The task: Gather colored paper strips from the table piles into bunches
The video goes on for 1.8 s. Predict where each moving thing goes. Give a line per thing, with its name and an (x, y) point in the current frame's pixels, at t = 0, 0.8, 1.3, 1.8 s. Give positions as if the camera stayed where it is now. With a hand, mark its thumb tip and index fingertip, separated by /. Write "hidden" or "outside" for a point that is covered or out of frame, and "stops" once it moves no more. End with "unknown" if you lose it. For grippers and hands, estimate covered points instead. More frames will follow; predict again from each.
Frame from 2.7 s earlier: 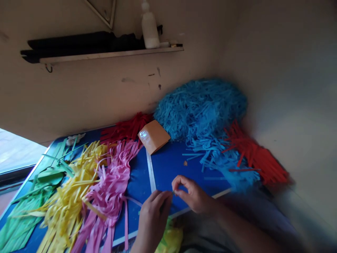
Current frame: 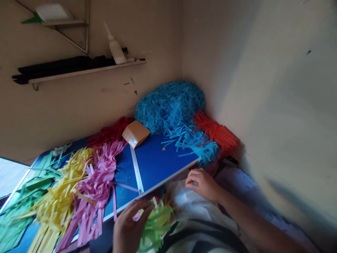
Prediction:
green paper tassel: (155, 223) (177, 215) (178, 196) (176, 185)
white string: hidden (196, 192) (221, 171) (233, 175)
left hand: (153, 204)/(149, 205) (191, 194)/(191, 200) (181, 190)/(174, 195) (179, 174)/(176, 174)
right hand: (185, 187)/(185, 188) (198, 194)/(196, 190) outside outside

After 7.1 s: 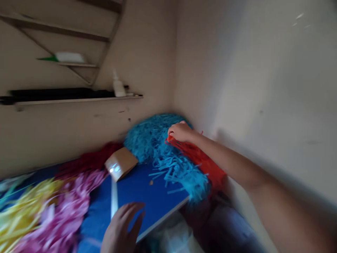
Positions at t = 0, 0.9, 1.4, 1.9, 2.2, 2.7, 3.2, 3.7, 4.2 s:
red-orange fringed paper sheet: (184, 146) (109, 216) (70, 246) (139, 215) (138, 215) (135, 209) (130, 230) (133, 222) (133, 222)
left hand: (142, 215)/(143, 207) (97, 198)/(105, 189) outside/(65, 230) (127, 239)/(139, 221) (137, 237)/(146, 223) outside/(146, 246) outside (125, 231)/(128, 233) (121, 222)/(122, 230)
right hand: (171, 133)/(169, 136) (100, 214)/(88, 223) unknown

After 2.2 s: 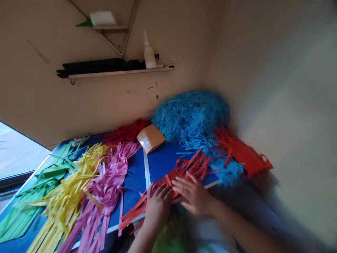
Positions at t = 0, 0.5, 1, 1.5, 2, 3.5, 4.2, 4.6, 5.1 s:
red-orange fringed paper sheet: (168, 184) (167, 179) (162, 194) (164, 189) (164, 188) (164, 185) stops
left hand: (168, 201)/(175, 192) (172, 218)/(180, 212) (115, 218)/(118, 218) (158, 193)/(160, 195) (155, 186)/(155, 191) (155, 194)/(160, 192) (155, 186)/(154, 194) (154, 187)/(160, 187) (158, 187)/(160, 190)
right hand: (184, 203)/(175, 192) (178, 178)/(174, 178) (176, 199)/(172, 201) (173, 186)/(174, 187) (170, 179)/(174, 180) (177, 180)/(174, 181) (172, 175)/(175, 177) (171, 179)/(169, 178) (168, 181)/(169, 182)

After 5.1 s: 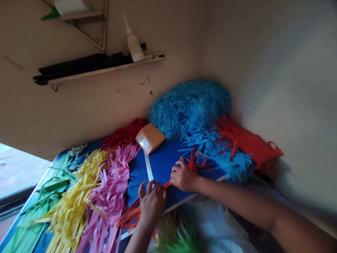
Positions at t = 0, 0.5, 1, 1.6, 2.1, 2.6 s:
left hand: (162, 188)/(165, 191) (160, 192)/(161, 195) (160, 189)/(159, 193) (166, 186)/(169, 187) (159, 195)/(165, 196) (163, 190)/(162, 195)
right hand: (173, 181)/(174, 182) (181, 178)/(184, 177) (181, 175)/(183, 174) (172, 181)/(174, 180) (181, 180)/(183, 180) (183, 180)/(186, 178)

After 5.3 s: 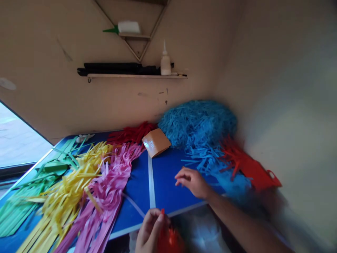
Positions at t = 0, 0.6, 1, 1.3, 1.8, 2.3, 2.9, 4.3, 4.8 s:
red-orange fringed paper sheet: (167, 233) (191, 226) (190, 230) (192, 249) (195, 241) (195, 245) (193, 245) outside outside
left hand: (166, 215)/(166, 221) (193, 228)/(193, 230) (190, 229)/(193, 232) (192, 235)/(197, 239) (193, 238)/(196, 240) (194, 238)/(197, 242) (194, 245)/(192, 242) (195, 242)/(194, 247) (159, 248)/(158, 242)
right hand: (178, 177)/(175, 177) (197, 215)/(199, 225) (195, 220)/(198, 234) (195, 229)/(195, 234) (197, 234)/(196, 237) (195, 239)/(194, 238) (197, 239)/(199, 242) (202, 239)/(201, 242) (214, 247)/(211, 247)

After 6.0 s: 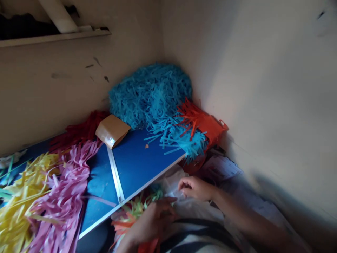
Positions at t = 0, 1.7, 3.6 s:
red-orange fringed paper sheet: (142, 239) (153, 221) hidden
left hand: (172, 216)/(177, 219) (150, 203)/(152, 202) unknown
right hand: (182, 192)/(179, 192) (181, 159)/(179, 163) unknown

